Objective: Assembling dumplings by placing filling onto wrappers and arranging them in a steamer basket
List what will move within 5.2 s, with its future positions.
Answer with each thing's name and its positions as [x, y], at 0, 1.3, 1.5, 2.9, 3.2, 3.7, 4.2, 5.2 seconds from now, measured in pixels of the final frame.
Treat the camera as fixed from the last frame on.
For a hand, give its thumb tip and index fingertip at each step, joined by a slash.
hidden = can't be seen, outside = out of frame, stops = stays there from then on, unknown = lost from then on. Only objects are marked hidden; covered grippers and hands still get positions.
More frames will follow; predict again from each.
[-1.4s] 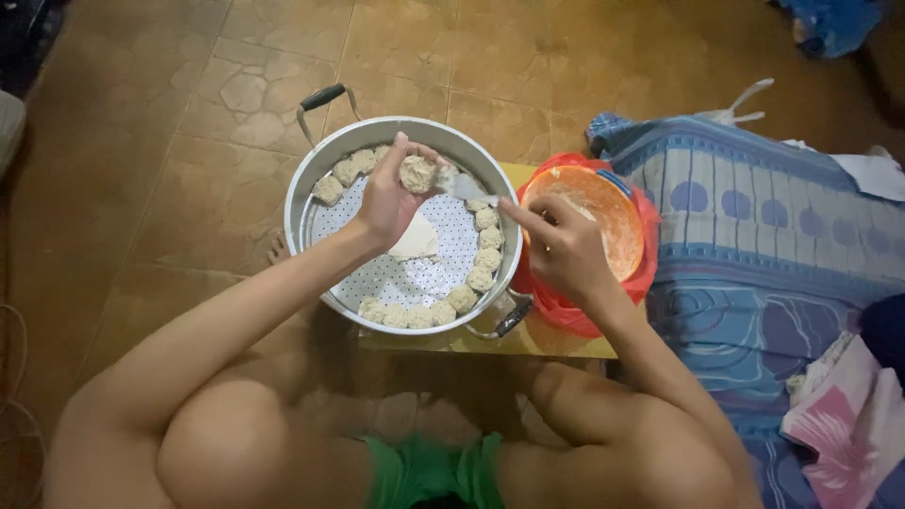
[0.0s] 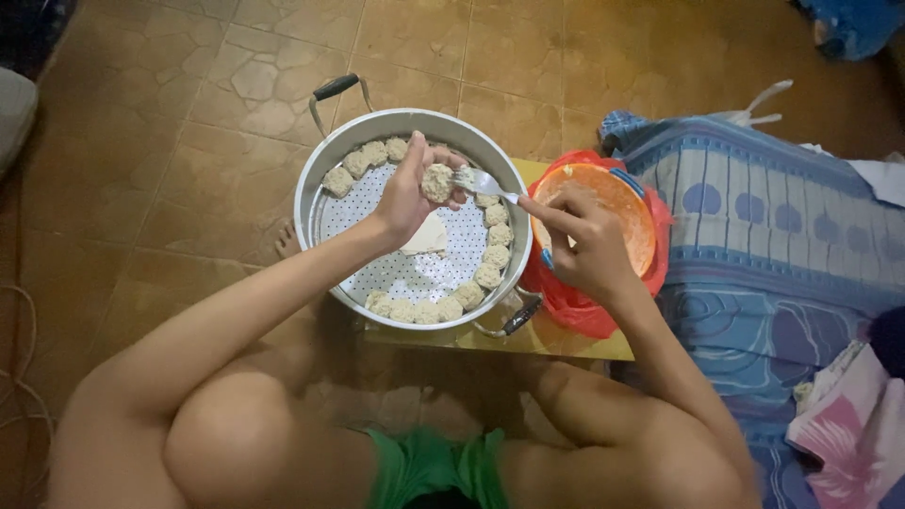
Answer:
metal fork: [502, 194] [502, 196] [504, 193] [492, 204] [502, 191] [488, 190] [480, 193] [564, 152]
dumpling with pale filling: [437, 182] [436, 180] [435, 178] [432, 172] [442, 162] [427, 167] stops
left hand: [413, 132]/[462, 165] [412, 129]/[462, 165] [412, 128]/[462, 163] [407, 128]/[455, 151] [408, 123]/[450, 136] [411, 124]/[446, 149] stops
right hand: [552, 213]/[517, 202] [555, 215]/[518, 202] [557, 215]/[519, 199] [544, 224]/[505, 206] [559, 215]/[520, 200] [532, 222]/[498, 200] [526, 224]/[496, 200] [595, 187]/[578, 164]

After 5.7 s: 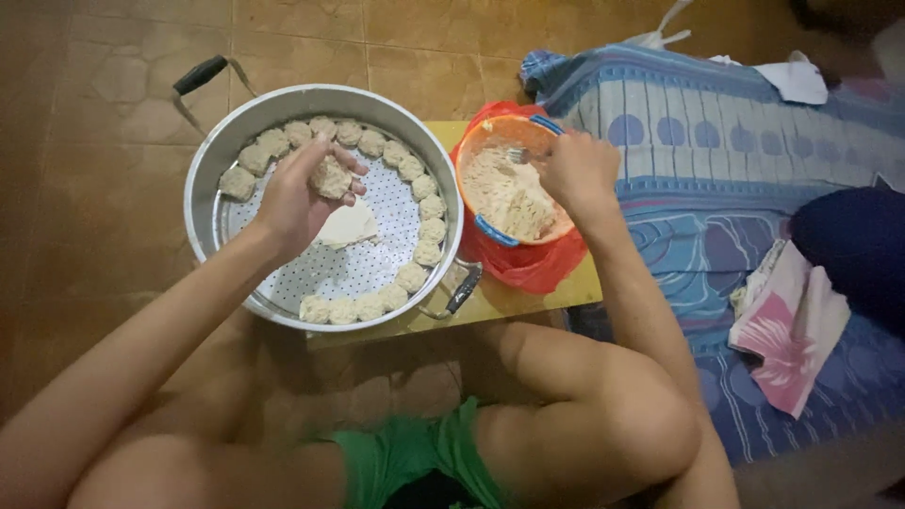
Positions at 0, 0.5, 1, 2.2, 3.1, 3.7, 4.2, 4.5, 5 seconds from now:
metal fork: [534, 158] [529, 155] [524, 161] [410, 166] [437, 153] [409, 179] [402, 185] [407, 180] [415, 176]
dumpling with pale filling: [331, 177] [335, 180] [340, 181] [343, 173] [318, 154] [329, 168] [328, 175] [332, 177] [339, 184]
left hand: [324, 139]/[349, 163] [333, 145]/[353, 155] [342, 146]/[360, 156] [313, 127]/[363, 140] [330, 152]/[332, 117] [303, 126]/[357, 134] [299, 122]/[358, 154] [301, 125]/[358, 159] [305, 125]/[363, 169]
right hand: [544, 162]/[547, 162] [544, 164]/[550, 177] [540, 168]/[537, 176] [461, 183]/[437, 175] [487, 177]/[456, 166] [466, 192]/[429, 184] [463, 195]/[417, 189] [468, 193]/[426, 189] [480, 184]/[435, 179]

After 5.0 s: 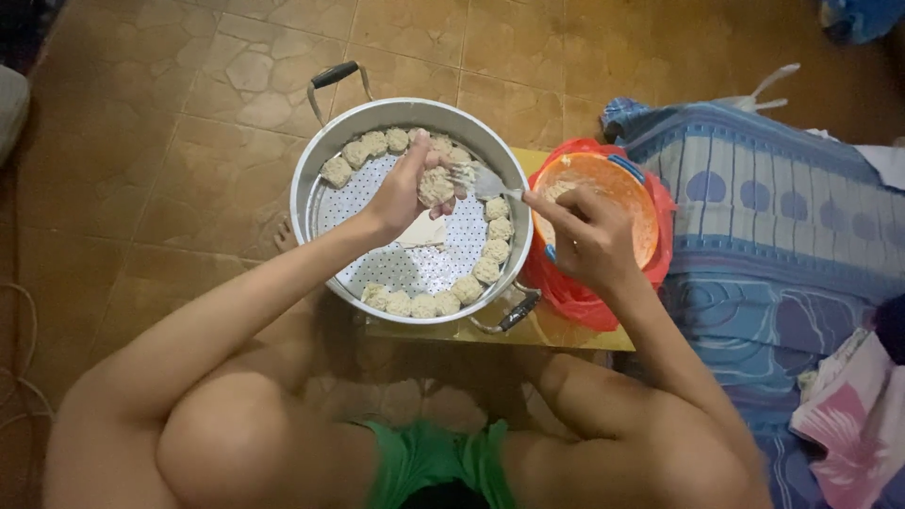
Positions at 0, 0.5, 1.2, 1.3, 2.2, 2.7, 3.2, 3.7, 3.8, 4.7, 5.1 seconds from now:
metal fork: [508, 191] [503, 198] [501, 197] [506, 192] [489, 190] [494, 185] [497, 180] [497, 184] [496, 185] [498, 187] [503, 187]
dumpling with pale filling: [437, 187] [439, 193] [434, 186] [435, 180] [424, 161] [424, 159] [427, 155] [423, 164] [423, 162] [426, 170] [428, 176]
left hand: [421, 131]/[459, 178] [422, 137]/[462, 191] [410, 130]/[457, 181] [410, 127]/[459, 171] [407, 121]/[438, 148] [408, 120]/[439, 144] [416, 117]/[439, 124] [400, 114]/[440, 146] [399, 113]/[438, 146] [405, 115]/[446, 152] [409, 118]/[453, 160]
right hand: [566, 209]/[526, 197] [561, 212]/[521, 204] [558, 210]/[519, 206] [566, 208]/[525, 197] [542, 214]/[503, 197] [547, 212]/[506, 194] [554, 206]/[514, 195] [545, 211]/[510, 191] [546, 214]/[509, 194] [553, 211]/[514, 195] [560, 207]/[520, 193]

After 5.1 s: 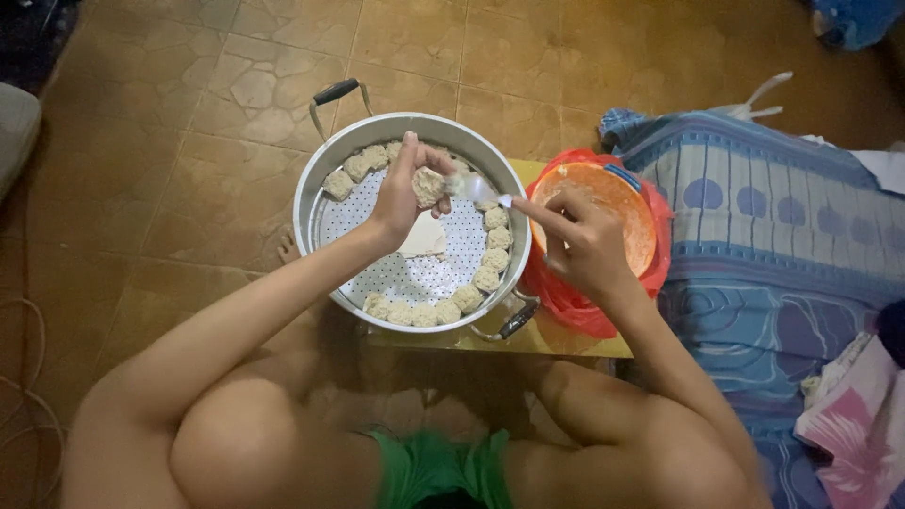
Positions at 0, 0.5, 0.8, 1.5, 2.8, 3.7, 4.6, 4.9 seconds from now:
metal fork: [499, 197] [498, 198] [500, 200] [492, 205] [490, 190] [488, 197] [604, 196] [595, 211]
left hand: [407, 131]/[451, 171] [406, 132]/[449, 175] [406, 132]/[449, 175] [401, 131]/[446, 153] [413, 135]/[443, 159] [401, 132]/[437, 155] [436, 160]/[434, 159] [444, 177]/[447, 166]
right hand: [556, 215]/[516, 201] [556, 215]/[516, 204] [556, 215]/[518, 205] [549, 223]/[507, 208] [537, 219]/[501, 196] [536, 224]/[501, 204] [605, 204]/[612, 202] [607, 218]/[612, 219]

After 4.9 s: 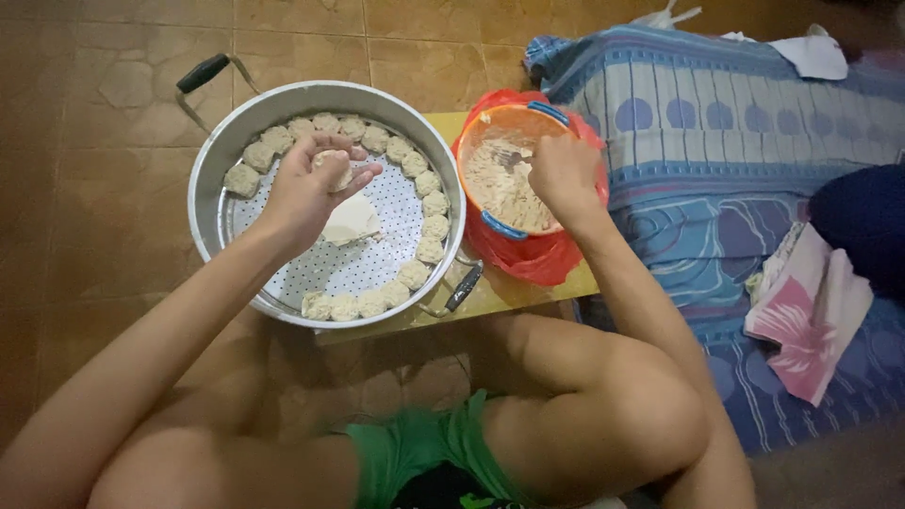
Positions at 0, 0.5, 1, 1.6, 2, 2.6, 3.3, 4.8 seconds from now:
metal fork: [526, 158] [514, 157] [519, 160] [520, 160] [532, 144] [517, 154] [520, 156] [542, 139]
right hand: [539, 163]/[545, 163] [527, 162]/[530, 161] [532, 163]/[538, 171] [525, 168]/[530, 167] [541, 154]/[555, 151] [526, 160]/[527, 164] [528, 164]/[528, 159] [552, 147]/[553, 140]

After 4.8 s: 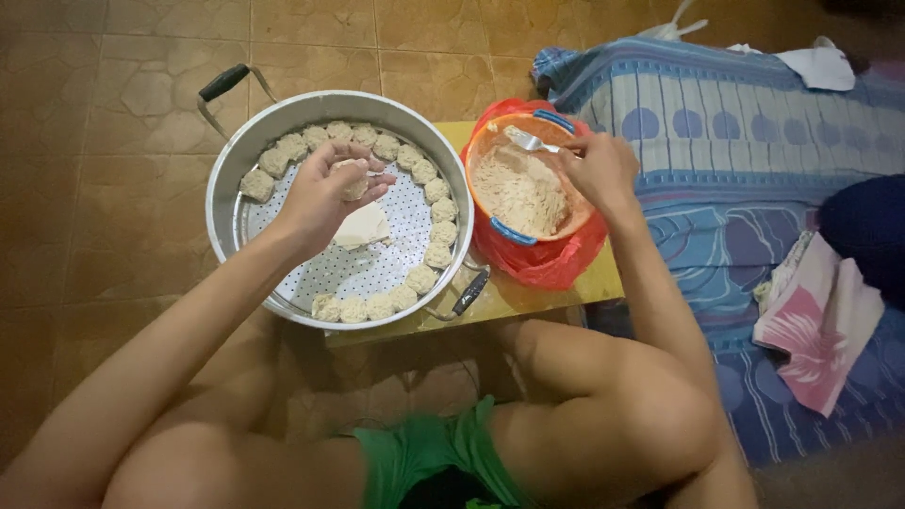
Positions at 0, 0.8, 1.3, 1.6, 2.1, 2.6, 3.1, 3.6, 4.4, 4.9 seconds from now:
metal fork: [549, 147] [531, 150] [526, 152] [526, 160] [519, 166] [520, 166] [531, 168] [431, 162] [418, 168] [417, 169]
dumpling with pale filling: [351, 180] [353, 177] [351, 178] [350, 177] [354, 180] [355, 179] [354, 178] [359, 175] [356, 165] [346, 161]
left hand: [366, 163]/[366, 151] [368, 162]/[369, 151] [366, 161]/[367, 150] [364, 161]/[364, 150] [368, 163]/[369, 153] [368, 162]/[369, 152] [368, 157]/[371, 151] [332, 128]/[368, 142] [362, 152]/[364, 123] [342, 150]/[358, 124]
right hand: [559, 154]/[559, 147] [545, 162]/[537, 160] [541, 163]/[540, 169] [538, 170]/[539, 174] [534, 176]/[530, 172] [531, 173]/[528, 163] [541, 173]/[534, 159] [468, 178]/[453, 166] [474, 184]/[440, 174] [469, 185]/[432, 175]

